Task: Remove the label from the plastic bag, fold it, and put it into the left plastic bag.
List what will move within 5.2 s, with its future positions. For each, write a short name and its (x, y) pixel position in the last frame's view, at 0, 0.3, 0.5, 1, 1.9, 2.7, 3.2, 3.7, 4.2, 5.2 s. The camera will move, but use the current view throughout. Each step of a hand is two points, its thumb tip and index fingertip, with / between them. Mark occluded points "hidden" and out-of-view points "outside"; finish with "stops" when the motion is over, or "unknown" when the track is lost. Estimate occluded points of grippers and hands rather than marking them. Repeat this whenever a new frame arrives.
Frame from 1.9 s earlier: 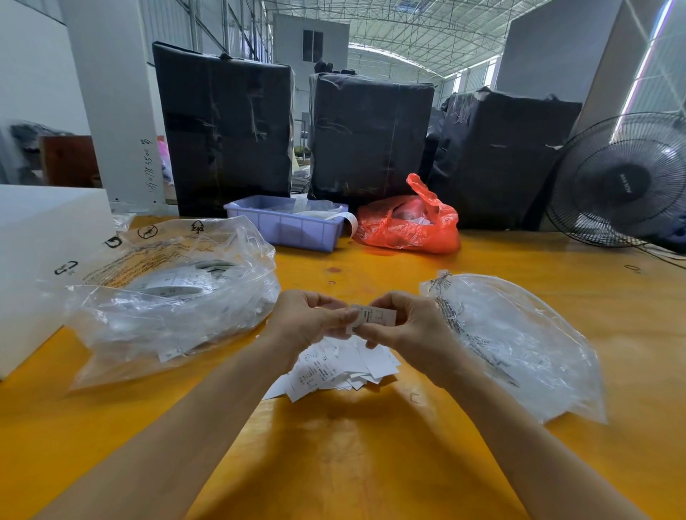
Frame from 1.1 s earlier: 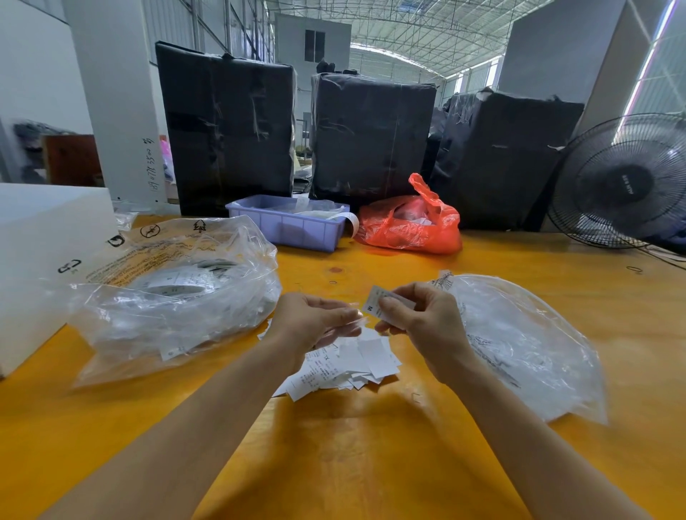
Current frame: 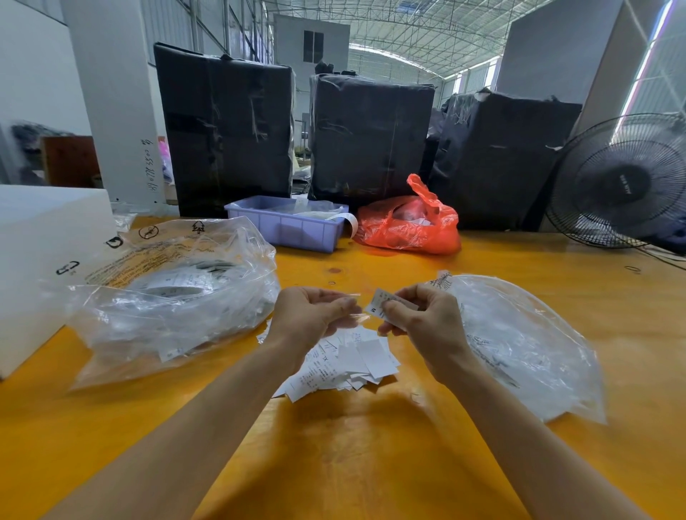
white printed label: (388, 306) (388, 307) (384, 309) (393, 301) (387, 305) (381, 310) (381, 309) (369, 308) (334, 324) (365, 305)
small clear plastic sleeve: (353, 309) (354, 308) (355, 310) (350, 309) (354, 305) (356, 310) (358, 308) (364, 307) (334, 321) (365, 302)
left hand: (357, 297)/(357, 298) (357, 296)/(355, 298) (358, 298)/(356, 299) (355, 298)/(353, 299) (365, 318)/(351, 295) (369, 325)/(353, 298) (372, 317)/(355, 294) (360, 310)/(347, 296) (356, 299)/(342, 295) (359, 314)/(351, 313)
right hand: (383, 304)/(389, 304) (381, 306)/(387, 306) (374, 309)/(381, 308) (386, 299)/(390, 296) (373, 306)/(379, 304) (366, 315)/(373, 311) (363, 316)/(372, 314) (375, 309)/(373, 293) (343, 312)/(344, 288) (384, 299)/(382, 294)

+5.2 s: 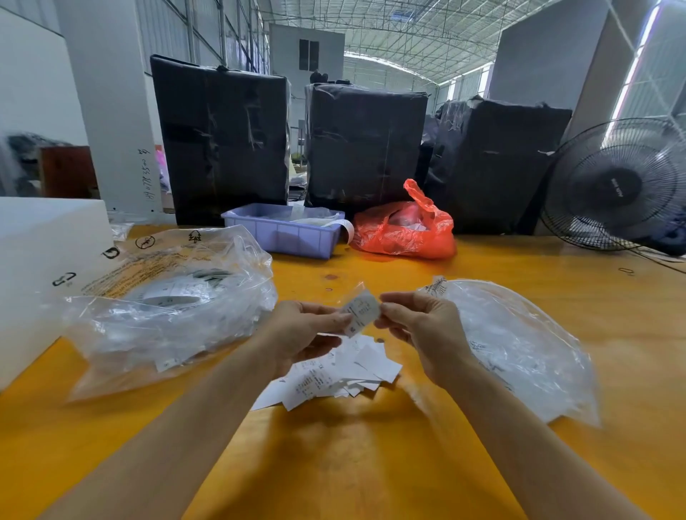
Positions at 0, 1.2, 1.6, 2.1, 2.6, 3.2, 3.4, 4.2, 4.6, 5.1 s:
white printed label: (360, 312) (175, 291) stops
white printed label: (379, 365) (379, 365) (379, 365) (379, 365) (379, 365) (379, 365) (372, 365) (364, 289) (347, 308) (363, 302)
small clear plastic sleeve: (360, 309) (175, 291) stops
small clear plastic sleeve: hidden hidden hidden (348, 314) (356, 305) (320, 297) (313, 294) (331, 320) (329, 307) (341, 310)
left hand: (355, 321)/(347, 320) (177, 293)/(168, 276) (278, 286)/(276, 260) (361, 286)/(362, 314) (345, 319)/(341, 314) (321, 284)/(316, 283) (314, 293)/(310, 289) (347, 300)/(347, 302) (339, 291)/(331, 292) (348, 295)/(340, 295)
right hand: (379, 305)/(377, 300) (483, 337)/(486, 339) (500, 302)/(495, 314) (357, 304)/(356, 324) (362, 318)/(368, 302) (362, 322)/(365, 318) (355, 369)/(365, 337) (377, 301)/(379, 303) (362, 322)/(366, 325) (356, 302)/(362, 306)

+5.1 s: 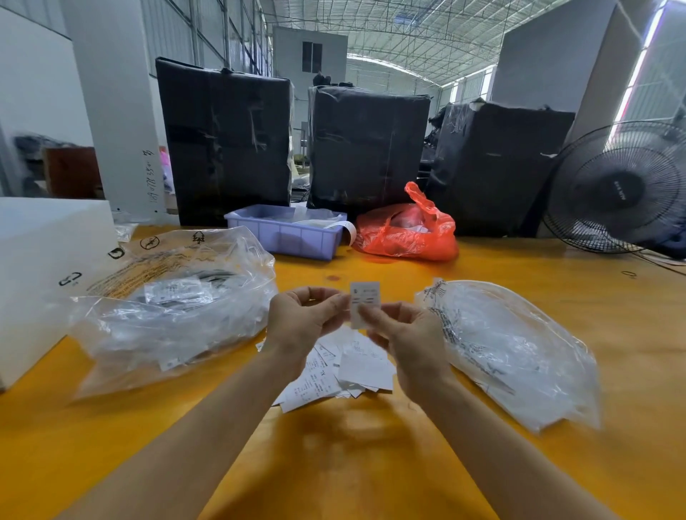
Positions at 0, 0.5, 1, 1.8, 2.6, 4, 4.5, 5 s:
white printed label: (364, 303) (376, 304) (372, 309) (365, 334) (333, 339) (167, 284) hidden hidden
small clear plastic sleeve: (343, 311) (348, 329) (354, 332) (353, 337) (333, 335) (167, 284) hidden hidden
left hand: (350, 297)/(342, 296) (361, 326)/(357, 320) (364, 332)/(357, 317) (357, 323)/(357, 323) (347, 297)/(346, 306) (160, 281)/(151, 286) (157, 278)/(137, 274) (250, 247)/(234, 225)
right hand: (358, 303)/(363, 307) (373, 302)/(372, 299) (369, 303)/(368, 303) (370, 323)/(356, 321) (339, 320)/(339, 309) (468, 341)/(494, 348) (493, 323)/(489, 333) (471, 280)/(474, 281)

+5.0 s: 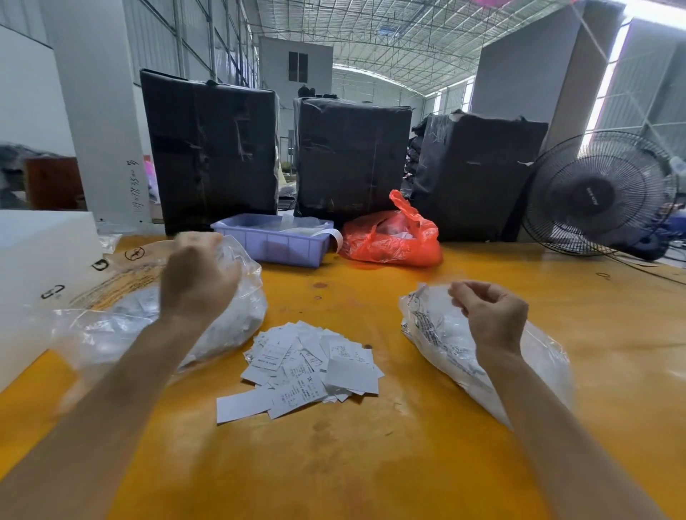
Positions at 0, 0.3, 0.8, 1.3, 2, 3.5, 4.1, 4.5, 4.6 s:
white printed label: (352, 376) (352, 376) (352, 376) (352, 376) (348, 376) (377, 306) (373, 318) (361, 337) (362, 341)
small clear plastic sleeve: (442, 295) (349, 316) (342, 330) (341, 324) (313, 322) (337, 334) (346, 341) (338, 345) (339, 347)
left hand: (236, 257)/(220, 235) (343, 280)/(344, 310) (340, 320)/(338, 324) (334, 320)/(320, 300) (326, 311)/(319, 317) (351, 329)/(339, 325) (358, 345)/(352, 339) (355, 350)/(347, 344) (357, 354)/(347, 346)
right hand: (451, 284)/(454, 285) (359, 306)/(358, 308) (344, 307)/(338, 324) (350, 323)/(354, 318) (343, 395)/(345, 360) (373, 294)/(376, 282) (362, 305)/(359, 300) (353, 326)/(349, 322) (352, 331)/(347, 327)

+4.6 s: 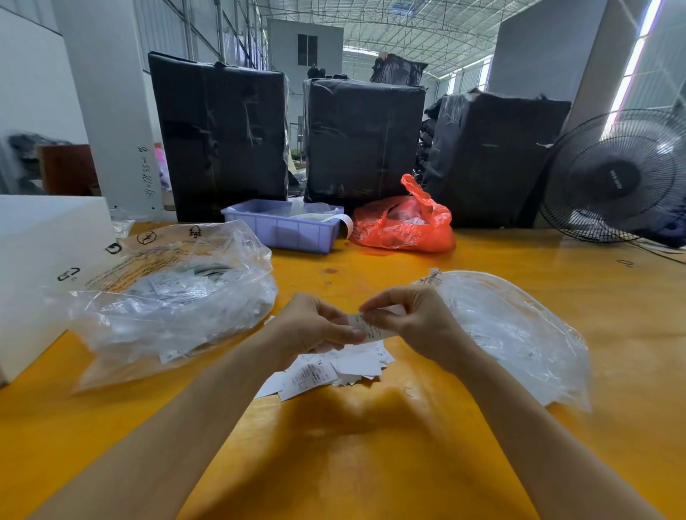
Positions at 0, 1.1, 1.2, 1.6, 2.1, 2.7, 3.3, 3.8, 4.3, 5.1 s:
white printed label: (373, 325) (392, 303) (392, 304) (391, 310) (380, 325) (396, 299) (390, 308) (377, 325) (392, 304) (387, 312)
small clear plastic sleeve: (349, 331) (350, 311) (350, 311) (353, 313) (350, 323) (355, 321) (360, 322) (349, 324) (354, 321) (358, 324)
left hand: (368, 338)/(358, 330) (360, 321)/(355, 313) (360, 322)/(355, 313) (363, 324)/(356, 313) (362, 318)/(362, 314) (362, 315)/(357, 311) (367, 319)/(365, 314) (361, 315)/(359, 311) (364, 317)/(355, 306) (368, 317)/(358, 311)
right hand: (362, 315)/(358, 311) (385, 284)/(385, 286) (387, 285)/(386, 287) (383, 294)/(382, 295) (368, 311)/(370, 310) (389, 281)/(392, 283) (382, 292)/(383, 293) (367, 310)/(369, 309) (381, 292)/(382, 289) (377, 301)/(380, 302)

